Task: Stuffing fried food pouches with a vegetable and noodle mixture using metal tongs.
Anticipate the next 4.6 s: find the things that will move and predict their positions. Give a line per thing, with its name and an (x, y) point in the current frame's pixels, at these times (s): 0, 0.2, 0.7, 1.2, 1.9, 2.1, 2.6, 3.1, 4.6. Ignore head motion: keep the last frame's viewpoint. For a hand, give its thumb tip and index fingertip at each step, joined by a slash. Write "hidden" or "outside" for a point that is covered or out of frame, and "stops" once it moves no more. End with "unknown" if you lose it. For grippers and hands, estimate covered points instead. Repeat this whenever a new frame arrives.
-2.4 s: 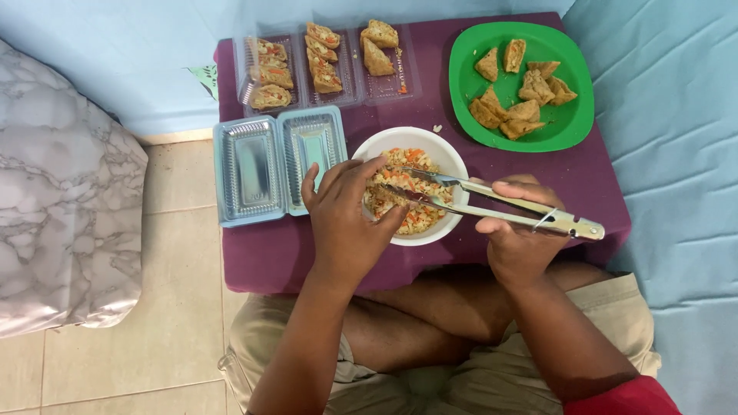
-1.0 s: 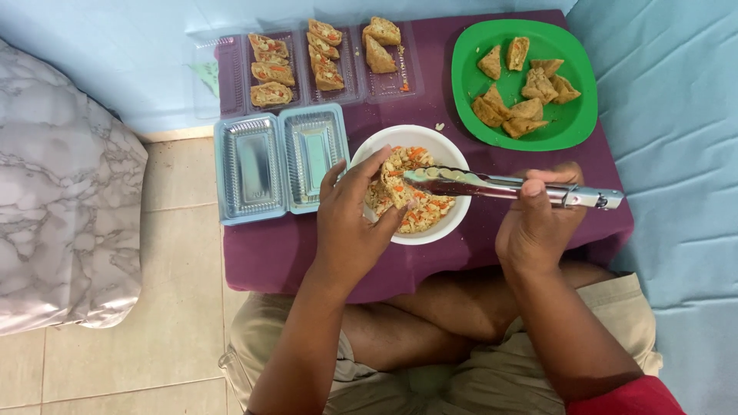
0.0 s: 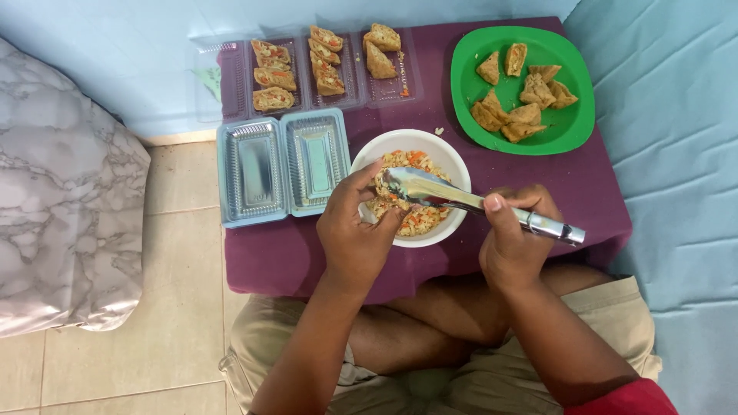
metal tongs: (480, 204) (476, 203) (497, 187) (466, 200) (509, 180) (511, 183) (516, 197) (475, 208) (452, 244)
fried tofu pouch: (389, 188) (384, 184) (375, 178) (359, 171) (376, 177) (387, 182) (388, 183) (373, 175) (386, 189)
left hand: (400, 202)/(377, 163) (392, 198)/(369, 158) (376, 196)/(362, 146) (375, 187)/(345, 135) (391, 198)/(363, 144) (402, 202)/(376, 153) (398, 209)/(379, 157) (387, 196)/(361, 146) (394, 209)/(369, 146)
right hand: (491, 191)/(512, 211) (484, 192)/(503, 213) (488, 185)/(517, 186) (450, 223)/(482, 183) (500, 190)/(536, 182) (511, 192)/(549, 182) (500, 220)/(554, 190) (451, 214)/(480, 207) (437, 264)/(450, 259)

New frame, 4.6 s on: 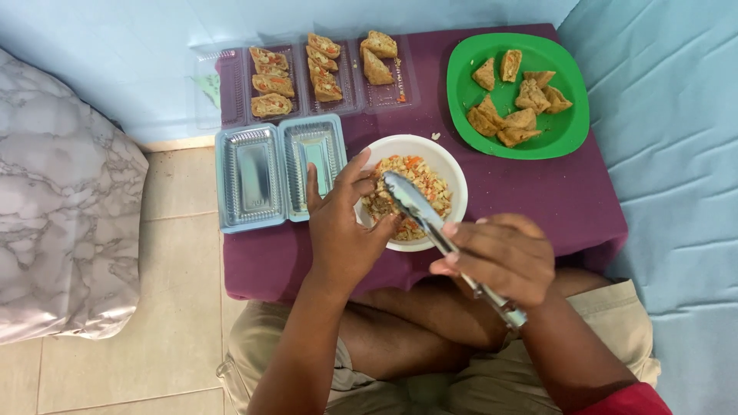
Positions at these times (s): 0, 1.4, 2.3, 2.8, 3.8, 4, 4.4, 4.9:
metal tongs: (450, 247) (484, 219) (507, 208) (505, 206) (449, 243) (460, 246) (469, 236) (501, 213)
fried tofu pouch: (385, 193) (373, 180) (386, 185) stops
left hand: (393, 212)/(369, 150) (381, 198)/(358, 158) (399, 205)/(370, 154) (402, 207)/(374, 159) (389, 208)/(364, 156) (385, 207)/(364, 158) (389, 207)/(369, 160) (396, 206)/(376, 162)
right hand: (435, 266)/(449, 262) (460, 227)/(481, 213) (500, 214)/(528, 215) (490, 223)/(525, 204) (438, 261)/(445, 258) (451, 262)/(456, 259) (458, 252)/(473, 248) (485, 230)/(511, 217)

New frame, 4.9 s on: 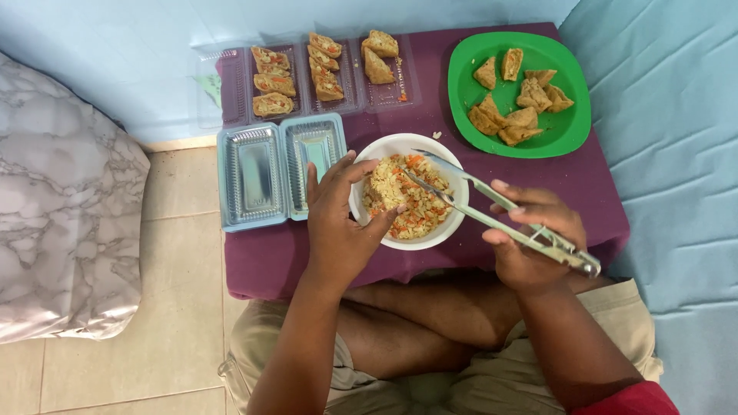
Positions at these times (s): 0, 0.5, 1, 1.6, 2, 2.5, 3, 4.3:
metal tongs: (500, 212) (490, 178) (485, 181) (496, 173) (510, 184) (504, 192) stops
fried tofu pouch: (386, 186) (390, 194) (391, 201) (384, 199) (373, 182) (376, 182) (375, 180) (384, 186)
left hand: (395, 206)/(375, 162) (409, 213)/(387, 168) (405, 223)/(396, 176) (398, 220)/(388, 173) (388, 202)/(366, 161) (389, 198)/(366, 155) (389, 197)/(364, 155) (400, 204)/(372, 164)
right hand: (484, 229)/(510, 216) (506, 183)/(517, 174) (495, 182)/(504, 172) (516, 165)/(523, 163) (543, 181)/(548, 176) (534, 192)/(540, 183) (533, 190)/(540, 183) (508, 198)/(537, 197)

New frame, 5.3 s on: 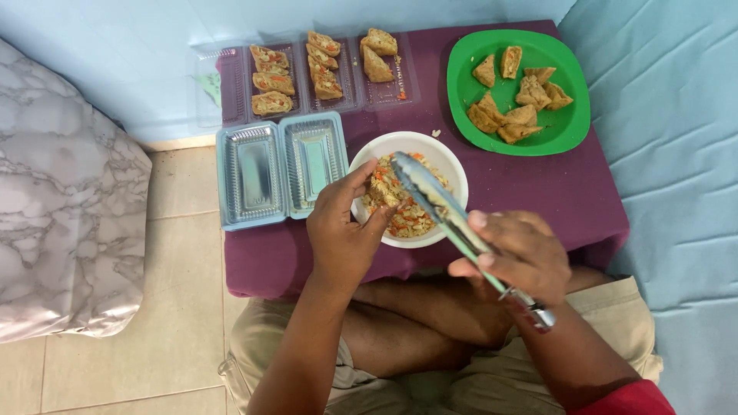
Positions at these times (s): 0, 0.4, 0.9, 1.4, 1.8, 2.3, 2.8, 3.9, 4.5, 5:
metal tongs: (468, 239) (439, 250) (473, 220) (464, 202) (448, 201) (463, 196) (495, 176) (507, 176) (482, 202) (484, 193)
fried tofu pouch: (384, 187) (380, 187) (376, 180) (366, 175) (366, 175) (367, 176) (385, 188) (388, 187) (373, 182) (372, 180)
left hand: (392, 204)/(370, 160) (385, 200)/(356, 151) (381, 199)/(354, 154) (374, 193)/(350, 151) (376, 193)/(350, 152) (377, 194)/(349, 151) (397, 207)/(377, 160) (399, 205)/(380, 162) (384, 198)/(362, 156) (384, 197)/(362, 154)
right hand: (457, 268)/(476, 261) (428, 271)/(439, 272) (455, 235)/(479, 222) (442, 209)/(466, 196) (424, 208)/(447, 197) (445, 202)/(468, 200) (513, 172)/(528, 173) (533, 183)/(544, 170) (464, 208)/(483, 198) (471, 200)/(489, 198)

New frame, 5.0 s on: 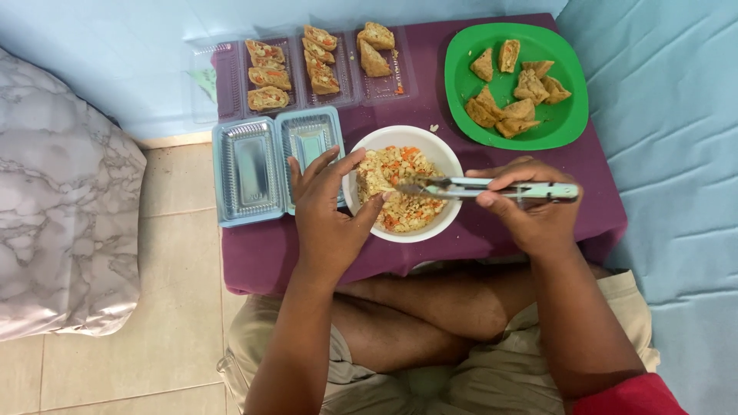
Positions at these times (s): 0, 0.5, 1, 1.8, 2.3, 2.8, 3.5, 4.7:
metal tongs: (487, 189) (487, 182) (514, 174) (470, 173) (474, 173) (464, 168) (510, 179) (549, 157)
fried tofu pouch: (374, 176) (384, 184) (381, 180) (388, 182) (400, 181) (393, 174) (393, 189) (396, 194)
left hand: (386, 193)/(363, 149) (398, 202)/(380, 161) (394, 200)/(376, 162) (405, 197)/(381, 163) (414, 192)/(391, 161) (408, 182)/(382, 154) (411, 199)/(383, 168) (412, 206)/(386, 172)
right hand: (473, 196)/(492, 194) (509, 186)/(515, 182) (538, 179)/(554, 159) (444, 190)/(459, 143) (449, 190)/(453, 140) (444, 188)/(443, 144) (468, 207)/(479, 165) (526, 185)/(538, 141)

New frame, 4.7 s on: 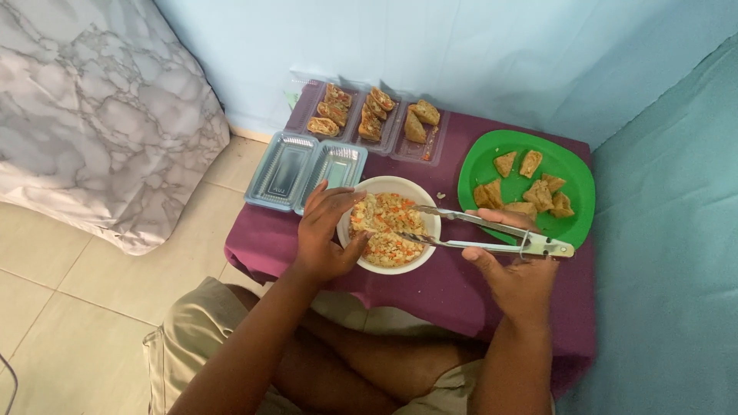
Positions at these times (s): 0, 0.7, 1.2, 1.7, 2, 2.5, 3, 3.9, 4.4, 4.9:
metal tongs: (487, 233) (449, 243) (446, 247) (476, 244) (453, 252) (494, 247) (493, 253) (460, 245) (464, 238) (491, 245)
fried tofu pouch: (363, 214) (377, 207) (376, 221) stops
left hand: (372, 228)/(363, 195) (380, 221)/(382, 185) (379, 237)/(380, 199) (377, 236)/(374, 194) (381, 235)/(374, 194) (383, 237)/(375, 191) (384, 240)/(377, 193) (376, 238)/(373, 196) (380, 240)/(376, 199) (378, 235)/(370, 195)
right hand: (461, 247)/(484, 218) (420, 253)/(436, 229) (417, 258)/(432, 230) (442, 253)/(470, 229) (423, 254)/(442, 239) (471, 250)/(499, 242) (461, 262)/(502, 246) (462, 241)/(485, 245) (467, 231)/(484, 235) (477, 245)/(512, 247)

